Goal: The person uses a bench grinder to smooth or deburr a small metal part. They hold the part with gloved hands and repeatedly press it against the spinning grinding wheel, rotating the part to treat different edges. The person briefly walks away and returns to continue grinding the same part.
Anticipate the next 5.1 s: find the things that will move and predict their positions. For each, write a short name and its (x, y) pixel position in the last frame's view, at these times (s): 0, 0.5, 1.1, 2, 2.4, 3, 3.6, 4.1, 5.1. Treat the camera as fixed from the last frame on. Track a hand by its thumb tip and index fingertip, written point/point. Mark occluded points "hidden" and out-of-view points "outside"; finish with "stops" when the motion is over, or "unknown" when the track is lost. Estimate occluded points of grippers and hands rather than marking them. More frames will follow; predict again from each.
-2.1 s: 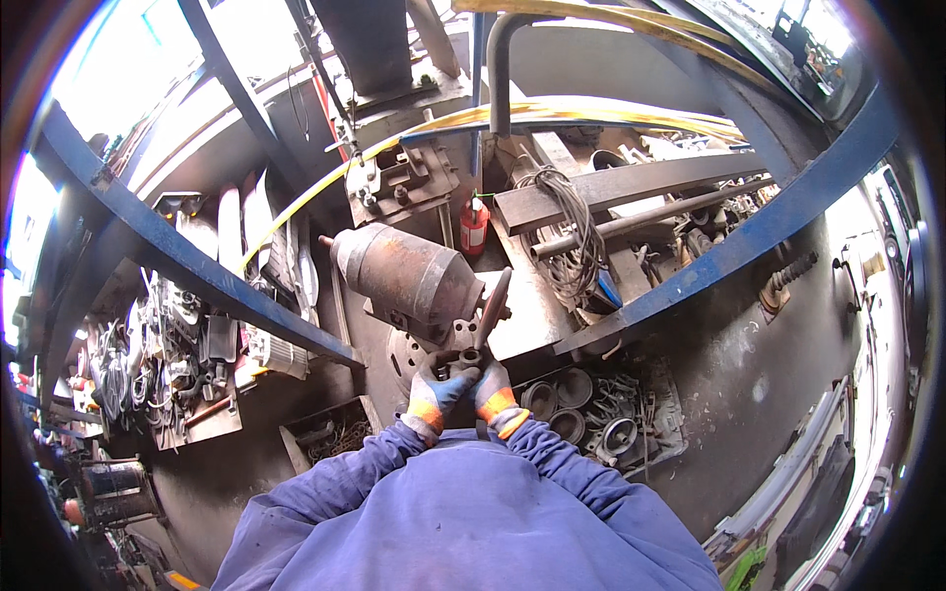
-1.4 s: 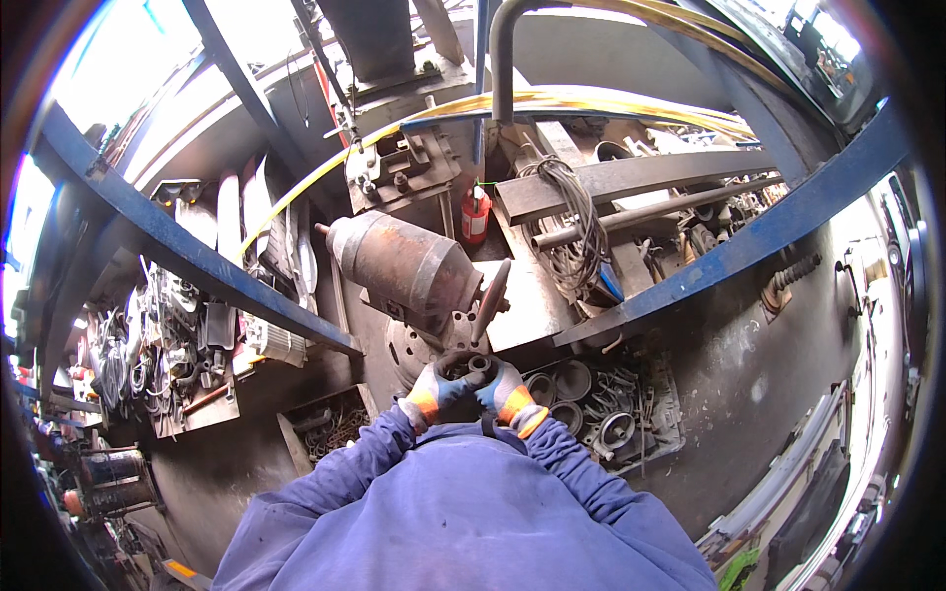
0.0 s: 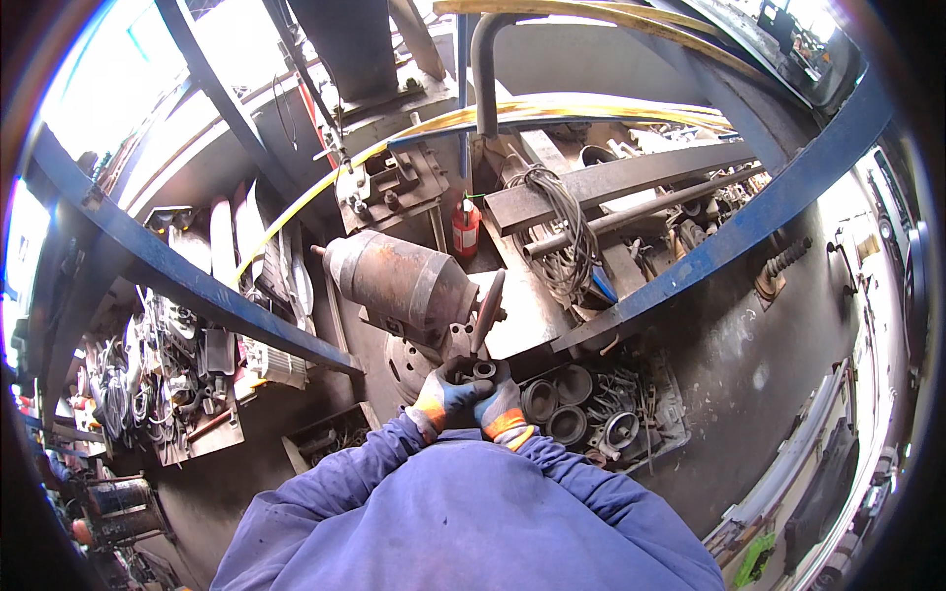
small metal bushing: (483, 371) (475, 357) (495, 370) (480, 358) (461, 358) (470, 377) (476, 356) (487, 364) (475, 360)
left hand: (489, 386)/(484, 363) (477, 364)/(479, 360) (493, 383)/(488, 361) (484, 367)/(481, 356) (469, 370)/(462, 352) (473, 396)/(472, 366) (480, 359)/(476, 348) (487, 379)/(483, 358) (480, 362)/(465, 347)
right hand: (473, 384)/(483, 368) (459, 368)/(458, 363) (471, 375)/(476, 366) (461, 363)/(457, 358) (445, 378)/(444, 367) (466, 400)/(458, 374) (460, 360)/(462, 349) (466, 373)/(471, 360) (448, 385)/(438, 367)

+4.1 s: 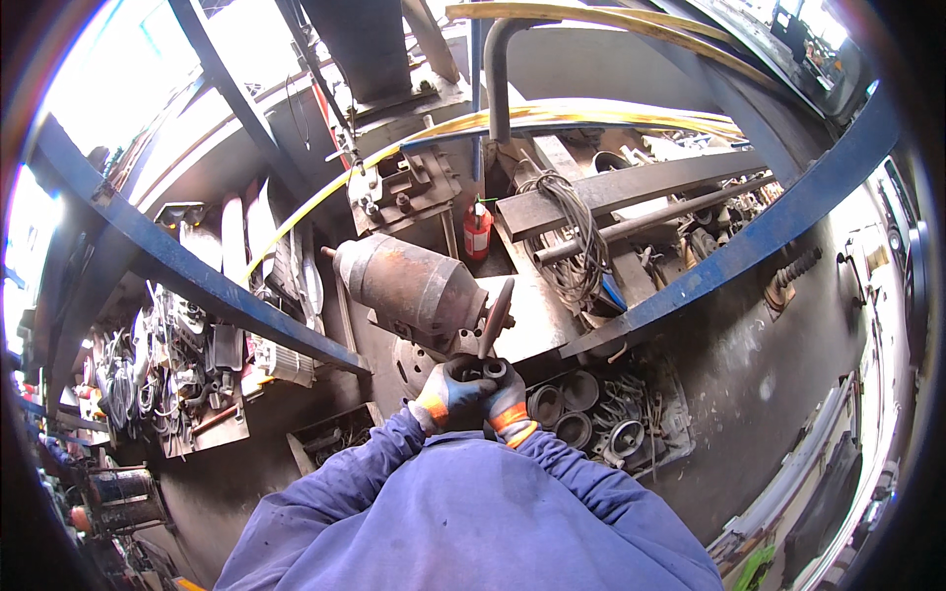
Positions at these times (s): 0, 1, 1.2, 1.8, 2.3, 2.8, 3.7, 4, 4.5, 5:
small metal bushing: (494, 369) (482, 366) (480, 363) (476, 362) (484, 404) (489, 399) (487, 393) (486, 374) (486, 363) (484, 360)
left hand: (493, 384)/(490, 364) (487, 368)/(473, 352) (485, 364)/(469, 348) (482, 362)/(467, 352) (485, 419)/(490, 388) (488, 410)/(492, 386) (475, 401)/(486, 402) (476, 394)/(481, 394) (494, 386)/(485, 362) (490, 387)/(480, 362)
right hand: (472, 378)/(478, 364) (454, 389)/(445, 371) (451, 392)/(443, 371) (450, 396)/(447, 384) (468, 424)/(460, 390) (485, 418)/(489, 400) (482, 411)/(491, 383) (475, 389)/(483, 372) (468, 369)/(469, 362) (463, 368)/(465, 367)

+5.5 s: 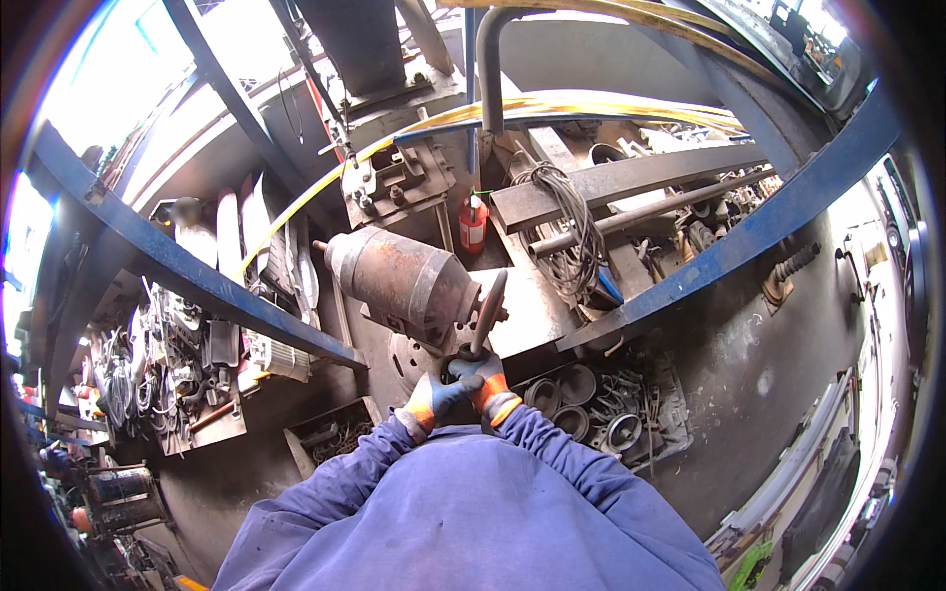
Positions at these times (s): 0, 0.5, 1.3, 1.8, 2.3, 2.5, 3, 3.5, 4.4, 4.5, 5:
small metal bushing: (470, 355) (485, 355) (490, 378) (482, 357) (475, 363) (461, 369) (463, 379) (469, 370) (468, 360) (470, 359) (478, 360)
left hand: (478, 382)/(467, 358) (490, 385)/(478, 355) (494, 391)/(487, 363) (488, 365)/(476, 354) (476, 364)/(465, 357) (471, 374)/(463, 363) (453, 382)/(468, 367) (468, 375)/(472, 365) (468, 368)/(470, 353) (470, 369)/(471, 354) (479, 366)/(480, 352)
right hand: (451, 364)/(455, 362) (463, 364)/(465, 360) (484, 390)/(496, 368) (472, 365)/(479, 351) (465, 368)/(470, 351) (470, 386)/(470, 364) (479, 384)/(476, 375) (476, 390)/(468, 371) (472, 370)/(467, 359) (472, 367)/(469, 359) (479, 364)/(473, 357)

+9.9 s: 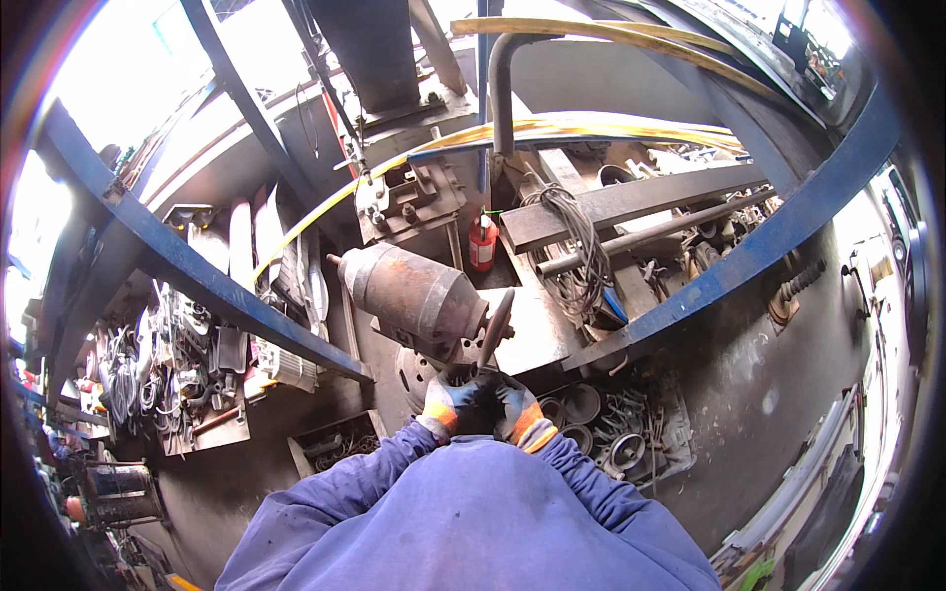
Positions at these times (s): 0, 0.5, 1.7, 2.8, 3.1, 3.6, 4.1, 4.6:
right hand: (485, 388)/(478, 379) (491, 383)/(485, 375) (486, 383)/(484, 372) (489, 384)/(489, 375) (490, 376)/(485, 373) (483, 383)/(481, 374) (479, 383)/(477, 374) (500, 375)/(496, 371)

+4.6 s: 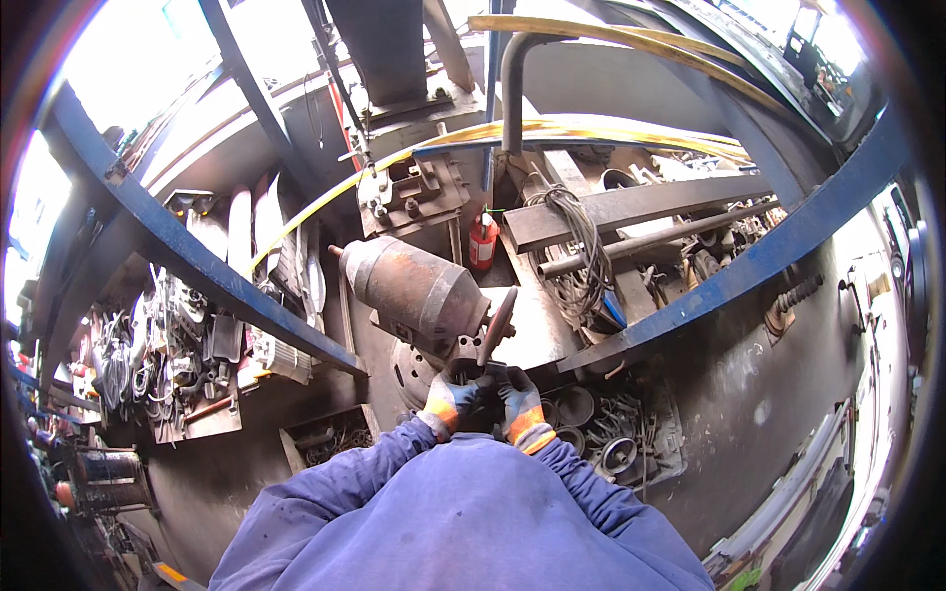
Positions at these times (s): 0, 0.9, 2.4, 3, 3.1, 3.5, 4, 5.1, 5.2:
small metal bushing: (495, 374) (489, 396) (481, 378) stops
left hand: (490, 380)/(485, 366) (464, 408)/(451, 366) (483, 376)/(484, 371) (485, 377)/(488, 374) (487, 376)/(489, 373) (490, 374)/(489, 371) (478, 372)/(483, 369) stops
right hand: (498, 374)/(493, 369) (490, 404)/(487, 392) (490, 393)/(490, 380) (484, 389)/(483, 379) (484, 389)/(484, 379) (490, 386)/(489, 377) (490, 377)/(482, 376) stops

